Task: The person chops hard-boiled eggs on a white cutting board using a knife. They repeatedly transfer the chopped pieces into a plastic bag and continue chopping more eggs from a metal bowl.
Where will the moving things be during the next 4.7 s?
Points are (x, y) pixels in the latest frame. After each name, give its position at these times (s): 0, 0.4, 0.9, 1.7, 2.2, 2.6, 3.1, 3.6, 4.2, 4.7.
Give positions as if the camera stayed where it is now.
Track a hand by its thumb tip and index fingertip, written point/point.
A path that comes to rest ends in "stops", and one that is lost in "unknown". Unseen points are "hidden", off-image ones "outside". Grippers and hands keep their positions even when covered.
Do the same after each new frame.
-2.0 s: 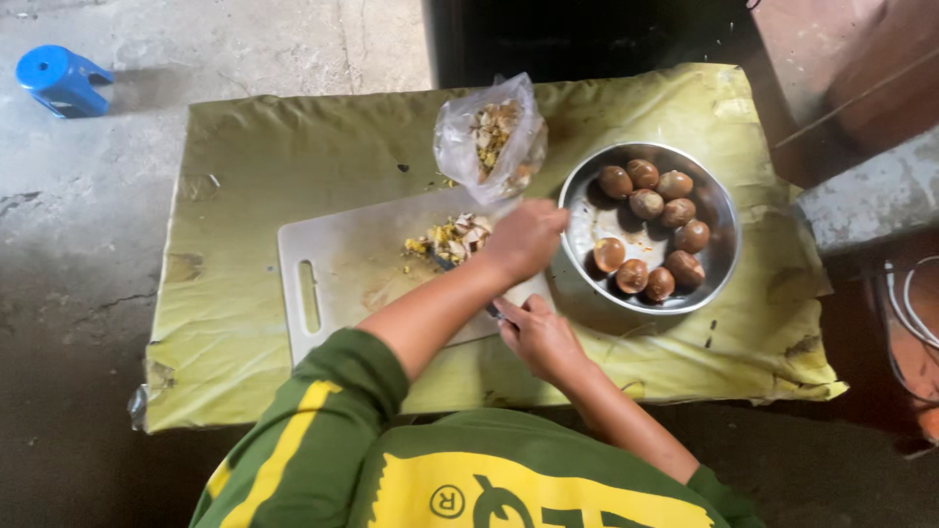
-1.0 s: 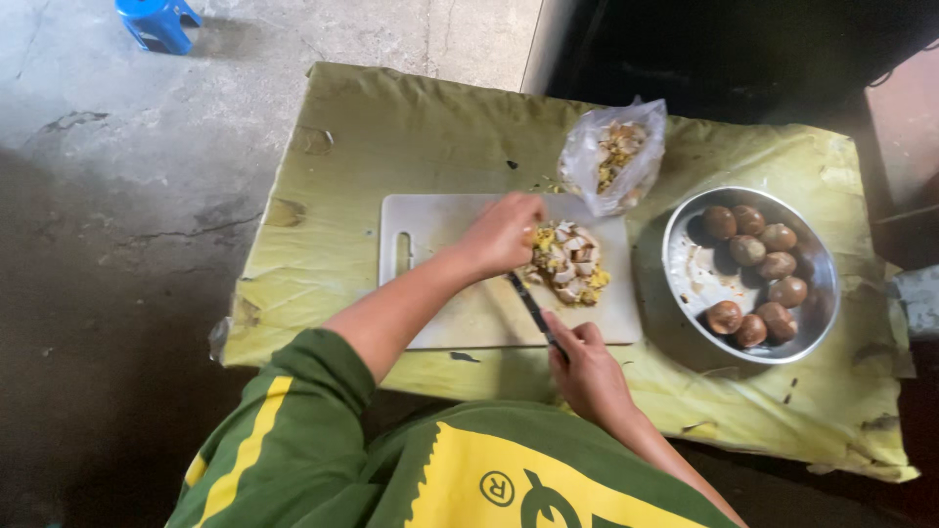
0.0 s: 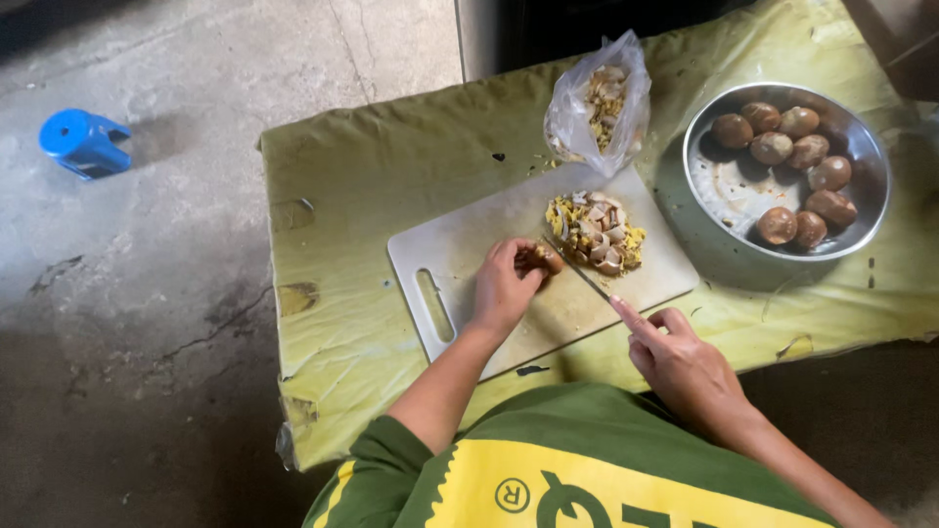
black-handled kitchen knife: (599, 290) (586, 288) (585, 290) (623, 297) (612, 300) (602, 296) (605, 296) (594, 293) stops
left hand: (537, 273)/(528, 249) (538, 273)/(535, 252) (546, 285)/(563, 258) (552, 283)/(549, 257) (548, 275)/(548, 256) (557, 280)/(551, 253) (560, 276)/(559, 263) (558, 274)/(558, 263) stops
right hand: (636, 350)/(617, 301) (629, 339)/(604, 291) (618, 336)/(595, 292) (659, 352)/(640, 302) (642, 361)/(626, 308) (630, 354)/(612, 302) (633, 356)/(617, 304) (622, 348)/(603, 297) (629, 358)/(609, 308) (625, 358)/(604, 309)

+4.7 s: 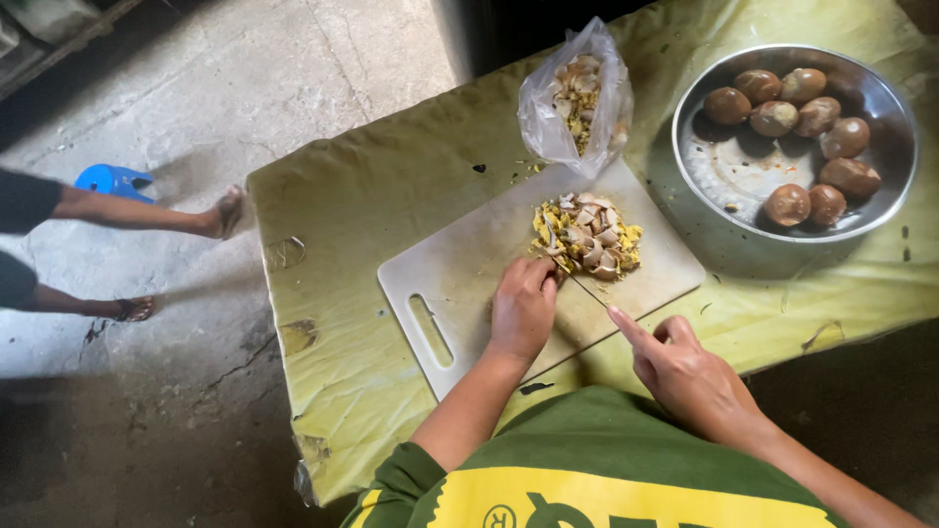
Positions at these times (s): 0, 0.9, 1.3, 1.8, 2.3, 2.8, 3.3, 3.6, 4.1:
black-handled kitchen knife: (599, 299) (592, 291) (585, 287) (587, 291) (589, 299) (588, 303) (583, 300) stops
left hand: (552, 279)/(552, 265) (551, 279)/(549, 267) (549, 278)/(544, 267) (544, 279)/(540, 268) (540, 280)/(536, 267) stops
right hand: (641, 361)/(612, 311) (633, 351)/(606, 302) (620, 343)/(595, 296) (626, 347)/(599, 299) (629, 355)/(598, 305) (628, 359)/(599, 310) (619, 353)/(591, 303) stops

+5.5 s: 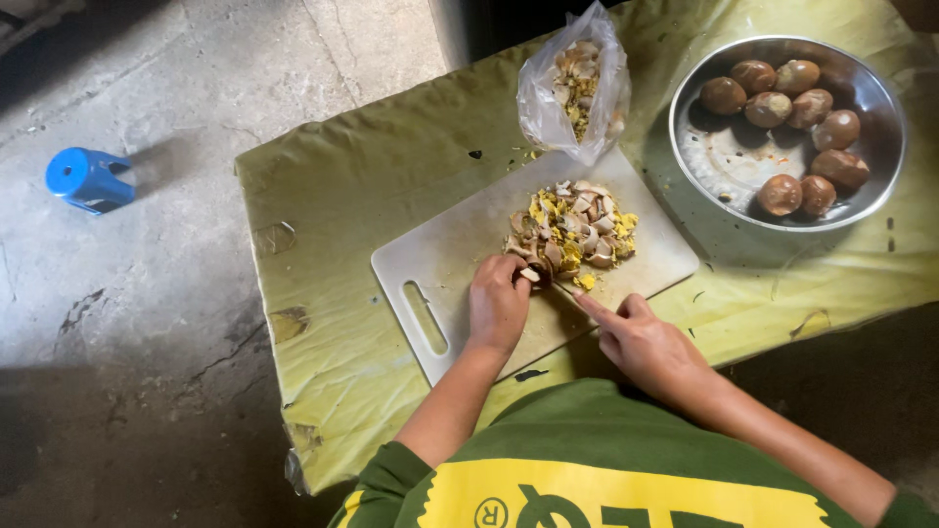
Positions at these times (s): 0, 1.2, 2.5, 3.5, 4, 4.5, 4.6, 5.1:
black-handled kitchen knife: (568, 292) (580, 307) (602, 315) (572, 301) (558, 295) (579, 286) (580, 285) (568, 290)
brown hard-boiled egg: (779, 195) (779, 195) (779, 195) (781, 191) (723, 163) (520, 272) (518, 269) (514, 265)
left hand: (520, 277)/(521, 266) (517, 282)/(517, 271) (513, 264)/(522, 257) (805, 216)/(814, 219) (709, 198)/(723, 168) (532, 280)/(525, 254) (530, 278)/(517, 254) (524, 275)/(516, 256)
right hand: (608, 341)/(583, 295) (637, 356)/(600, 309) (654, 362)/(617, 313) (610, 336)/(611, 300) (582, 326)/(567, 286) (610, 331)/(591, 286) (614, 337)/(595, 290) (608, 343)/(585, 296)

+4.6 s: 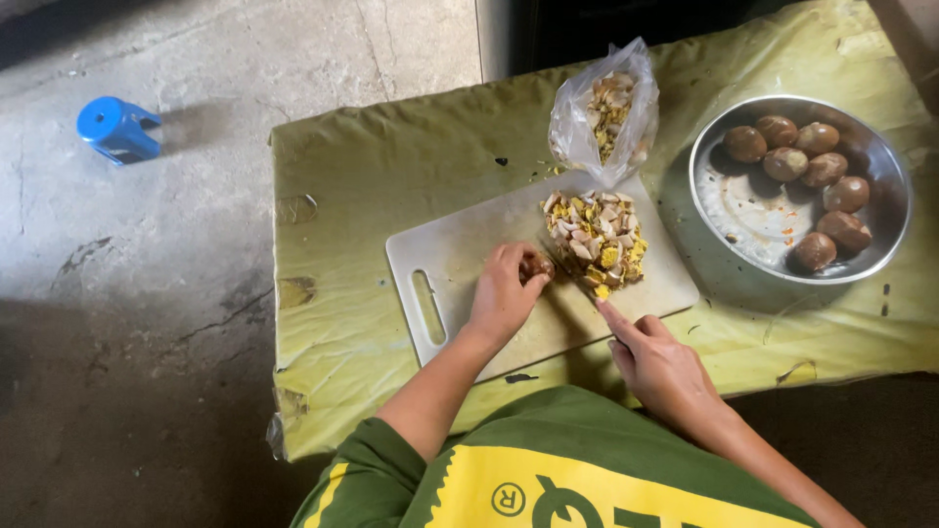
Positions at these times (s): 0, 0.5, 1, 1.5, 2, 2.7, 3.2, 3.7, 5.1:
black-handled kitchen knife: (590, 293) (577, 297) (565, 289) (578, 307) (601, 301) (583, 296) stops
left hand: (541, 281)/(532, 256) (536, 277)/(531, 257) (534, 279)/(551, 247) (542, 278)/(553, 264) (543, 283)/(542, 252) (551, 275)/(548, 262) (551, 274)/(545, 260) (549, 277)/(543, 260) (540, 277)/(537, 259)
right hand: (616, 348)/(604, 301) (609, 353)/(593, 305) (593, 342)/(576, 291) (613, 355)/(592, 310) (628, 360)/(614, 311) (609, 348)/(596, 300) (611, 350)/(594, 300) (617, 354)/(602, 304) (614, 358)/(596, 308)

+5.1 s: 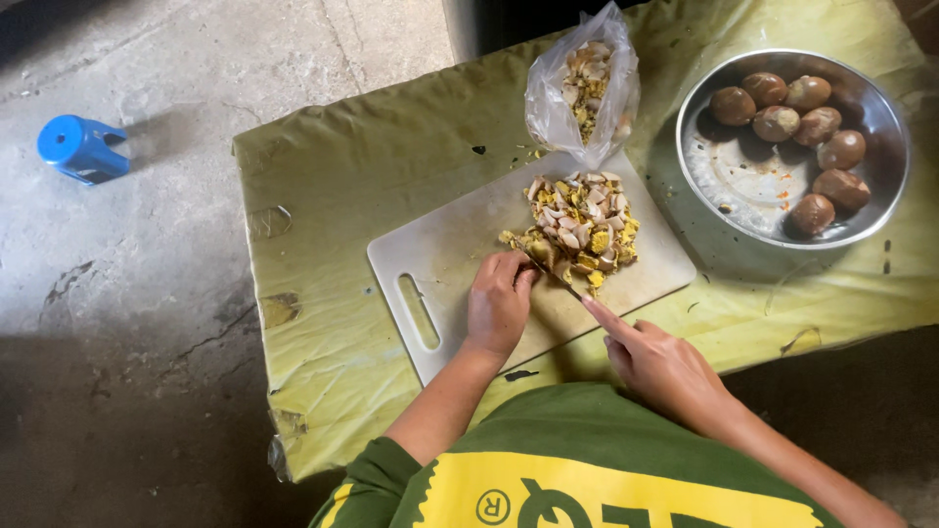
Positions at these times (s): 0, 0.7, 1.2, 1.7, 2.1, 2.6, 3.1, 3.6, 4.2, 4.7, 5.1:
black-handled kitchen knife: (574, 290) (568, 298) (596, 288) (574, 279) (571, 282) (570, 284) (572, 283) (571, 282) (578, 282) (583, 292) (588, 304)
left hand: (530, 274)/(524, 256) (527, 273)/(522, 260) (546, 266)/(542, 245) (542, 263)/(538, 253) (536, 264)/(535, 246) (535, 263)/(534, 250) (534, 262)/(531, 245) stops
right hand: (613, 350)/(590, 300) (603, 348)/(580, 301) (623, 336)/(608, 282) (602, 333)/(585, 283) (603, 337)/(583, 289) (599, 338)/(582, 285) (602, 335)/(581, 282) (603, 333)/(583, 280) (611, 333)/(590, 282) (618, 342)/(594, 291) (626, 353)/(599, 301)

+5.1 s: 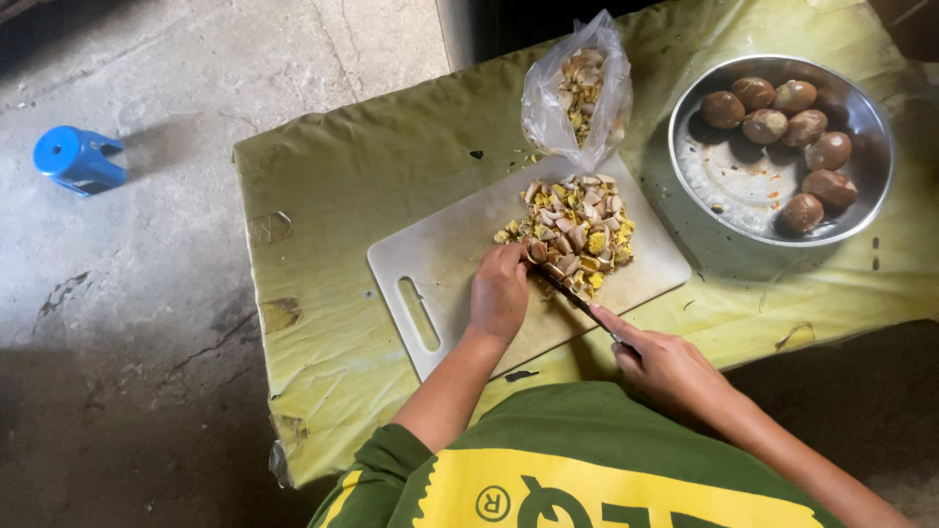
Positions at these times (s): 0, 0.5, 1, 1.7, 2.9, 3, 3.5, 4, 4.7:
black-handled kitchen knife: (582, 304) (573, 303) (628, 286) (662, 286) (664, 335) (662, 331) (614, 307) (599, 311) (554, 290)
pale brown hard-boiled egg: (764, 126) (764, 126) (764, 126) (764, 126) (755, 122) (761, 131) (579, 200) (508, 277) (502, 273)
left hand: (522, 266)/(521, 247) (521, 266)/(522, 246) (582, 261)/(586, 243) (567, 241)/(551, 239) (758, 144)/(757, 144) (759, 152)/(760, 152) (559, 223)/(583, 189) (504, 291)/(514, 259) (501, 290)/(517, 265)
right hand: (621, 353)/(594, 301) (609, 347)/(584, 298) (650, 307)/(636, 283) (695, 316)/(686, 287) (690, 371)/(678, 337) (688, 363)/(675, 331) (663, 344)/(632, 305) (652, 349)/(618, 310) (600, 325)/(562, 289)

